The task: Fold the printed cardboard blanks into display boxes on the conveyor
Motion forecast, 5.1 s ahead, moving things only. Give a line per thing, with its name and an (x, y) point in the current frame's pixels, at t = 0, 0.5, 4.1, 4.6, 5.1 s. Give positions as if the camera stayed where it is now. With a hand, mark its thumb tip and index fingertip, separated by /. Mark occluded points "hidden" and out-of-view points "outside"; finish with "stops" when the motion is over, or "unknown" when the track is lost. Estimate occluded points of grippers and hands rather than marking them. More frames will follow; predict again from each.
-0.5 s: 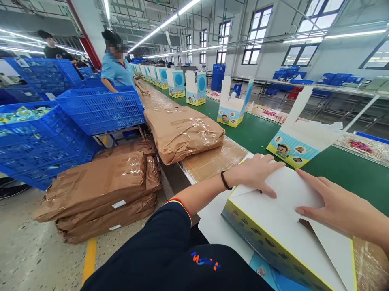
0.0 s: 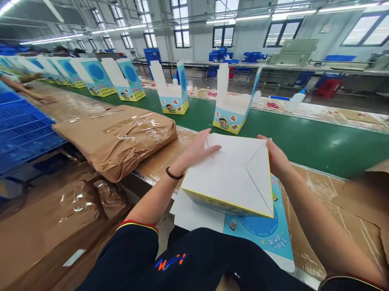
blue and yellow cardboard display box: (231, 178) (217, 202) (264, 123) stops
blue and yellow cardboard display box: (246, 226) (246, 226) (231, 169) (239, 154) (252, 152)
left hand: (220, 148)/(214, 131) (196, 154)/(192, 138) (187, 123)/(178, 101) (178, 120)/(165, 105) (198, 151)/(212, 129)

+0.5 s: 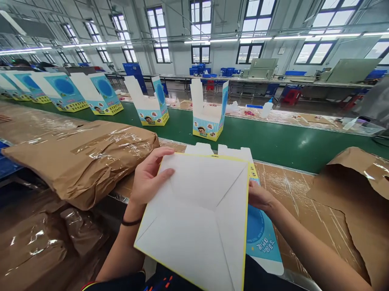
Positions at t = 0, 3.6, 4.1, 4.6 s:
blue and yellow cardboard display box: (198, 214) (236, 131) stops
blue and yellow cardboard display box: (260, 226) (212, 177) (217, 163) (232, 157)
left hand: (175, 166)/(172, 151) (165, 137)/(156, 116) (156, 134)/(142, 120) (174, 164)/(189, 140)

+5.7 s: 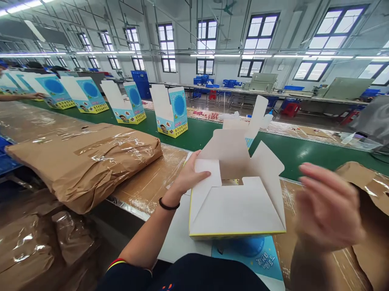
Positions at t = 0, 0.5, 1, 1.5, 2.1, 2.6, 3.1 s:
blue and yellow cardboard display box: (237, 194) (233, 193) (235, 195) (234, 197) (227, 197) (220, 203) (305, 132)
left hand: (212, 173)/(205, 153) (211, 173)/(207, 147) (217, 182)/(216, 172) (221, 184)/(220, 164) (205, 171)/(198, 152) unknown
right hand: (294, 180)/(306, 174) (245, 181)/(248, 146) (241, 180)/(234, 167) (236, 173)/(234, 156) (257, 166)/(242, 166) (254, 188)/(241, 180) (263, 136)/(259, 129)

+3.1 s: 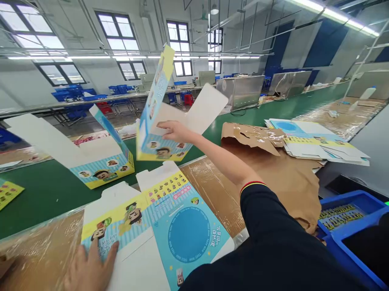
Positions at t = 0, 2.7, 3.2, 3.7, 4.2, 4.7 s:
blue and yellow cardboard display box: (170, 125) (110, 147) stops
blue and yellow cardboard display box: (155, 230) (80, 225) (148, 215) (168, 204) (173, 201) (170, 213)
left hand: (116, 233)/(101, 227) outside/(13, 210) (82, 236)/(110, 192) (118, 201)/(121, 182) (129, 199)/(124, 184) (126, 202)/(134, 198)

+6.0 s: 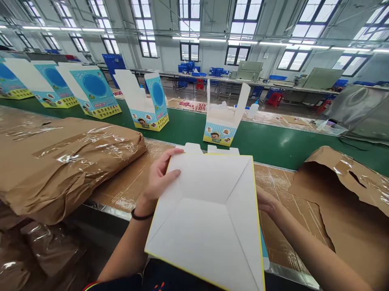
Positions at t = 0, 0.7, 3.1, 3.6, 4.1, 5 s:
blue and yellow cardboard display box: (207, 214) (289, 125) (222, 126) stops
blue and yellow cardboard display box: (264, 251) (264, 251) (186, 181) hidden (212, 157) (214, 179)
left hand: (181, 170)/(182, 153) (179, 171)/(173, 164) (153, 106)/(147, 103) (149, 99)/(136, 95) (143, 136)/(170, 117) (168, 133)/(191, 138)
right hand: (240, 185)/(233, 188) (283, 141)/(280, 143) (248, 182)/(237, 183) unknown

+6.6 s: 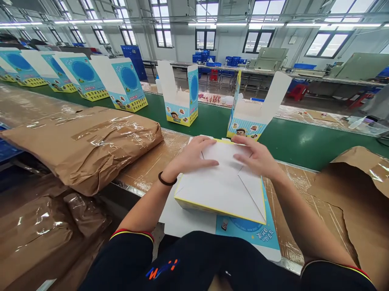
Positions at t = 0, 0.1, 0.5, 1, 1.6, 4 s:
blue and yellow cardboard display box: (222, 182) (221, 182) (215, 201) (319, 121) (312, 124) (265, 138)
blue and yellow cardboard display box: (222, 226) (222, 226) (222, 226) (222, 226) (222, 226) (171, 209)
left hand: (217, 165)/(216, 144) (213, 156)/(209, 137) (199, 161)/(196, 143) (193, 156)/(187, 146) (188, 165)/(182, 159) (157, 109)/(151, 100)
right hand: (229, 155)/(229, 138) (255, 142)/(247, 133) (244, 182)/(239, 182) (290, 145)/(289, 144) (286, 132)/(292, 127) unknown

